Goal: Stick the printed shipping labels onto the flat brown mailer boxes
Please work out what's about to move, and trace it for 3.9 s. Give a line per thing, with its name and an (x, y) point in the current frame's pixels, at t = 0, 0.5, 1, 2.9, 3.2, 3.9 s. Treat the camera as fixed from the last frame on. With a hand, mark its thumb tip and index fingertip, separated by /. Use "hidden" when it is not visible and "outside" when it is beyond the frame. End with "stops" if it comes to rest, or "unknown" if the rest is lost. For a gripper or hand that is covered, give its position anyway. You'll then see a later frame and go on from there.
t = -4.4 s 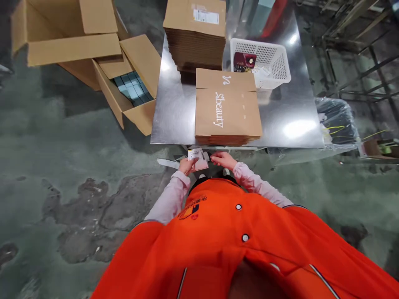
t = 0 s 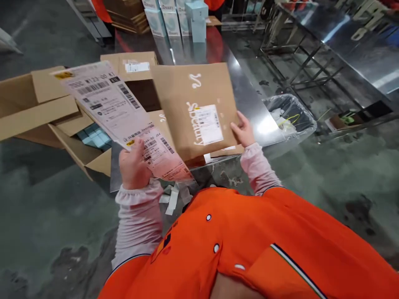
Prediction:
strip of printed shipping labels: (128, 125) (187, 160) (191, 171) (166, 156) (178, 171) (173, 175)
flat brown mailer box: (198, 110) (226, 136) stops
right hand: (229, 124)/(235, 113) (184, 165)/(184, 165) (186, 162)/(187, 159) (210, 149)/(210, 132) unknown

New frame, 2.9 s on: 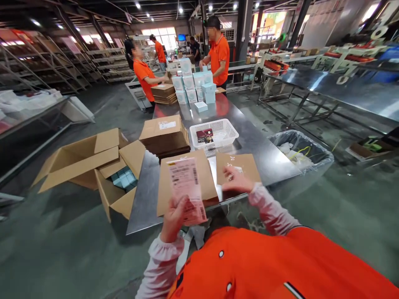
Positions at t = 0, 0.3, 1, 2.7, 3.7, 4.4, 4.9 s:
strip of printed shipping labels: (186, 191) (195, 206) (190, 211) hidden (194, 201) (176, 212) (184, 209)
flat brown mailer box: (187, 179) (187, 179) (187, 179) (230, 157) (223, 186) stops
flat brown mailer box: hidden hidden hidden (188, 176) (188, 176) (190, 176) (232, 160)
left hand: (187, 196)/(185, 193) (191, 200)/(190, 199) (189, 205)/(188, 205) unknown

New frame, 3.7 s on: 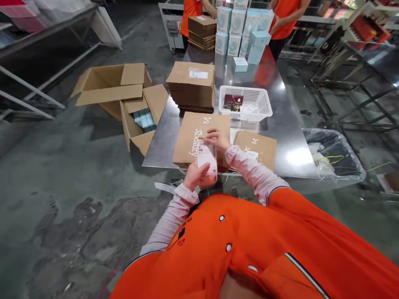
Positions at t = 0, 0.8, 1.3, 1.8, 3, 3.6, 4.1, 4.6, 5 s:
strip of printed shipping labels: (206, 162) (188, 165) (197, 166) (209, 167) (179, 166) (189, 127) (210, 165) (208, 168) (200, 178)
flat brown mailer box: (202, 137) (207, 138) (256, 138) (255, 154) (255, 154) (255, 154) hidden hidden hidden
flat brown mailer box: hidden hidden (208, 138) (208, 138) (208, 138) (243, 125) (256, 152) stops
left hand: (211, 163)/(208, 162) (183, 135)/(185, 136) unknown
right hand: (203, 141)/(204, 141) (222, 148)/(225, 144) (271, 151)/(281, 145) (207, 164)/(204, 162) (208, 173)/(204, 172) (266, 145)/(272, 138) (207, 171)/(206, 163) (205, 149)/(208, 150) (198, 147)/(199, 132)

